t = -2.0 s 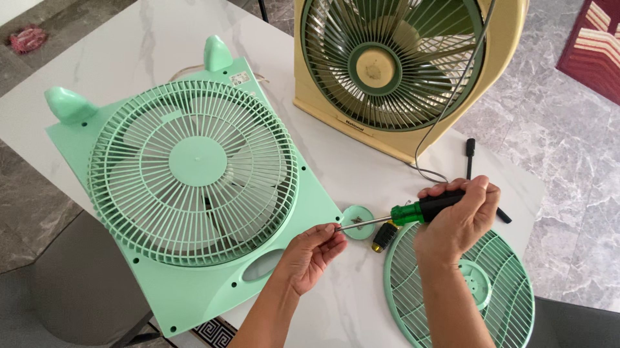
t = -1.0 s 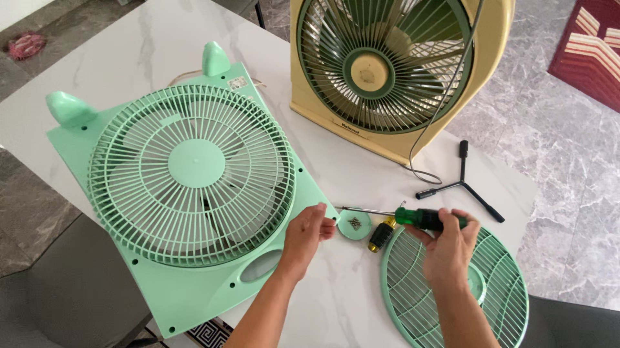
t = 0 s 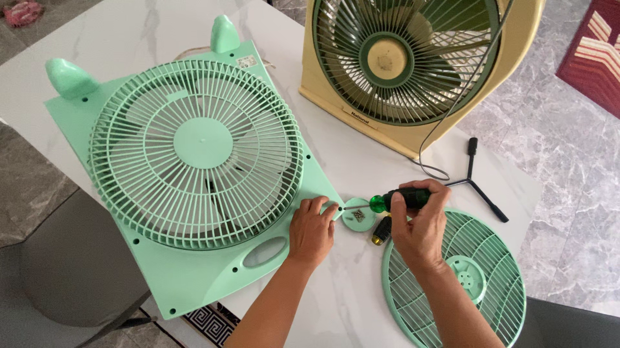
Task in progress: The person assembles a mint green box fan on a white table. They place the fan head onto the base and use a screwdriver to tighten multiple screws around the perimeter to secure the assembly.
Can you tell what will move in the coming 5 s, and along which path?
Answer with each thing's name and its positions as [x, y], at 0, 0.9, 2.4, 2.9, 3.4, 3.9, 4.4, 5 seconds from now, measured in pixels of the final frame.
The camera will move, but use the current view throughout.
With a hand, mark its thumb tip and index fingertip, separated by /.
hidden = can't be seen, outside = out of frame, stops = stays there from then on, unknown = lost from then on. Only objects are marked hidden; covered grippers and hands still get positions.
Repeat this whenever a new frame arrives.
green and black screwdriver: [385, 203] [407, 206] [434, 206] [417, 208] [412, 215] [411, 214] [399, 212] [365, 201]
small metal screw: hidden hidden [355, 196] [346, 199] [347, 195] [348, 205] [342, 210] [338, 210]
left hand: [332, 224]/[336, 207] [354, 216]/[351, 219] [346, 196]/[348, 192] [340, 198]/[342, 196] [339, 197]/[340, 192] [335, 221]/[333, 202] [333, 224]/[336, 205] [333, 224]/[336, 205]
right hand: [396, 196]/[419, 185] [421, 196]/[441, 189] [469, 204]/[493, 202] [446, 205]/[472, 201] [450, 212]/[460, 215] [443, 209]/[458, 209] [421, 203]/[441, 200] [367, 196]/[385, 181]

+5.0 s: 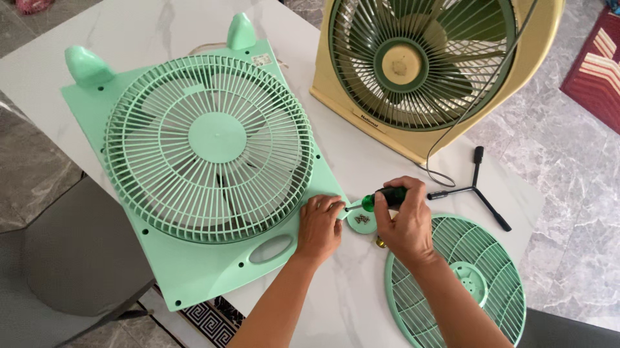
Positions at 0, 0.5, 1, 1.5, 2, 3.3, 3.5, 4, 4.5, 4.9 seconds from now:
green and black screwdriver: [375, 201] [363, 201] [359, 198] [364, 196] [364, 202] [379, 202] [373, 204] [370, 207] stops
left hand: [338, 223]/[342, 205] [338, 223]/[343, 205] [339, 220]/[344, 206] [349, 207]/[347, 204] [356, 212]/[358, 204] [373, 215]/[376, 193] [380, 214]/[374, 187] [374, 220]/[370, 193] [373, 219]/[366, 182] [366, 226]/[361, 184]
right hand: [377, 196]/[396, 183] [362, 200]/[377, 183] [364, 204]/[366, 183] [358, 196]/[380, 170] [355, 194]/[384, 190] [386, 207]/[382, 192] [370, 199]/[386, 193] [365, 209]/[376, 196] [369, 214]/[372, 203] [378, 217]/[375, 201]

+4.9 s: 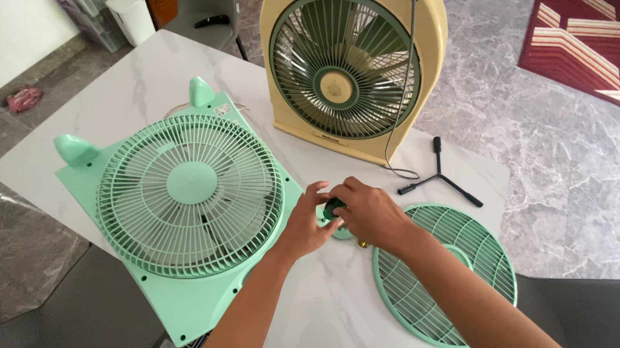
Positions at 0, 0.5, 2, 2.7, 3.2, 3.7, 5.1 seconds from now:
green and black screwdriver: [332, 208] [331, 206] [332, 203] [329, 204] [330, 203] [332, 202] [382, 203]
left hand: [337, 226]/[325, 189] [309, 237]/[320, 218] [311, 238]/[321, 217] [311, 238]/[321, 217] [311, 238]/[321, 217] [312, 237]/[321, 216] [336, 223]/[341, 221]
right hand: [339, 214]/[335, 201] [327, 202]/[330, 193] [323, 202]/[346, 194] [322, 210]/[329, 184] [323, 208]/[336, 186] [327, 203]/[342, 190] [389, 197]/[404, 186]

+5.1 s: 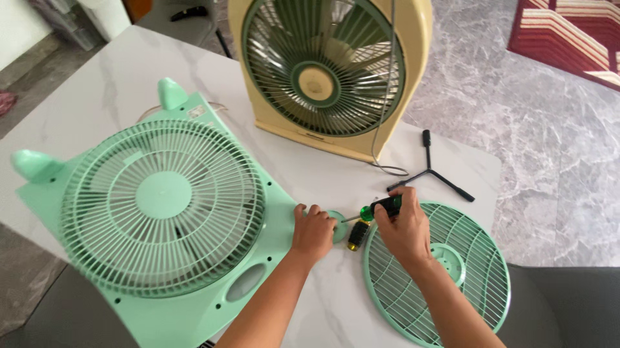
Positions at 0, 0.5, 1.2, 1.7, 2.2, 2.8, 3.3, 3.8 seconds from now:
green and black screwdriver: [372, 212] [379, 210] [381, 213] [381, 212] [347, 231] [348, 238] [338, 248] [320, 251]
small metal screw: hidden hidden hidden [316, 208] [292, 225] [282, 232] [280, 254] [270, 264]
left hand: [326, 230]/[331, 227] [330, 224]/[337, 218] [331, 225]/[332, 223] [305, 208]/[306, 205] [284, 226]/[286, 224] [285, 245]/[287, 239] [282, 270]/[268, 251] [284, 269]/[268, 248]
right hand: [378, 206]/[395, 193] [386, 208]/[402, 196] [389, 211]/[404, 200] [405, 211]/[421, 200] [371, 228]/[385, 214] [379, 238]/[383, 233] [363, 241]/[374, 233] [337, 244]/[349, 230]

